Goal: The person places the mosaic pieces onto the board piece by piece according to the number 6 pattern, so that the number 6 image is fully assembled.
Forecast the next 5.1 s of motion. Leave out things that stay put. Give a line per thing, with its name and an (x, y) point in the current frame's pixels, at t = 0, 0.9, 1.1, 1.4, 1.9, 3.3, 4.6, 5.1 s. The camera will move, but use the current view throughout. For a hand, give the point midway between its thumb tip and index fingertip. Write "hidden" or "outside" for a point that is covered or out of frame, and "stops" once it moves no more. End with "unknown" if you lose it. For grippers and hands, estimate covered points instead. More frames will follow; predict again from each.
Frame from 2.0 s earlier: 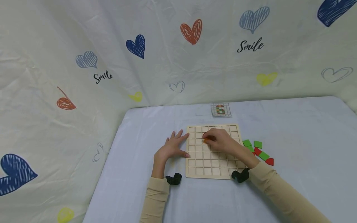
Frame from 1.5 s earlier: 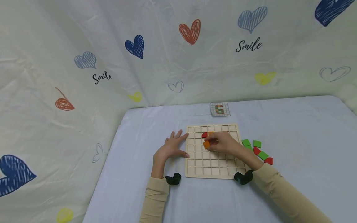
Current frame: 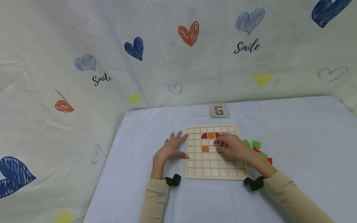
green square tile: (246, 143) (246, 143) (244, 143) (245, 143) (246, 143) (227, 139) (206, 141) (204, 141)
right hand: (221, 147) (247, 143) (249, 144) (249, 144) (249, 144) (232, 140) (210, 142) (208, 142)

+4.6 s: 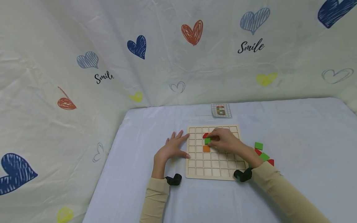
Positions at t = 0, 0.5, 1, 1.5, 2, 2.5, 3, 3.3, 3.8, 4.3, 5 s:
green square tile: (259, 146) (259, 146) (259, 146) (259, 146) (259, 146) (259, 146) (259, 145) (259, 146) (255, 144) (250, 143) (238, 143)
right hand: (212, 142) (210, 142) (211, 143) (223, 142) (239, 144) (252, 144) (264, 146) (265, 147) (258, 144) (256, 143) (244, 145)

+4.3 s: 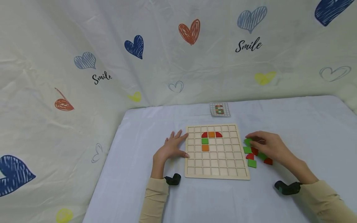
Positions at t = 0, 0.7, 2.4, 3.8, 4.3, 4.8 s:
green square tile: (248, 142) (237, 142) (212, 147) stops
right hand: (254, 142) (242, 144) (218, 149) (240, 148) (252, 151) (257, 152)

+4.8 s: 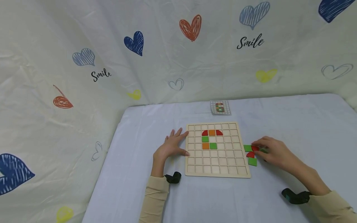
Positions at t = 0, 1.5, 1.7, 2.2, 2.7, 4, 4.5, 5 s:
red quarter-circle tile: (255, 149) (255, 145) (251, 143) (240, 145) (227, 145) (220, 146) stops
right hand: (258, 150) (257, 147) (254, 146) (242, 147) (230, 146) (234, 146) (251, 149) (251, 149)

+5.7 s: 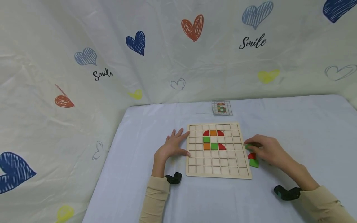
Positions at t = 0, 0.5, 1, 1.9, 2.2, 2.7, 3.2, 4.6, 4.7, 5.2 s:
green square tile: (248, 146) (244, 145) (237, 149) (225, 152) stops
right hand: (252, 147) (250, 147) (243, 151) (230, 154) (228, 155) (230, 155) (243, 155) (259, 165) stops

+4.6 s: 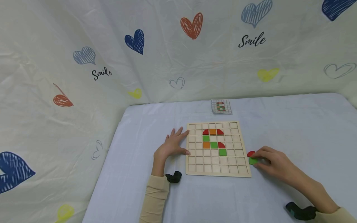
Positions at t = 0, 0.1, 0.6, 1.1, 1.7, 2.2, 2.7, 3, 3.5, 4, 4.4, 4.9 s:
red quarter-circle tile: (250, 154) (250, 154) (250, 154) (251, 154) (250, 153) (250, 153) (252, 150) (246, 153) (235, 155) (226, 160) (223, 161) (223, 160)
right hand: (258, 163) (258, 164) (259, 164) (258, 157) (256, 155) (253, 155) (252, 154) (250, 155) (241, 156) (232, 160) (230, 161) (229, 162)

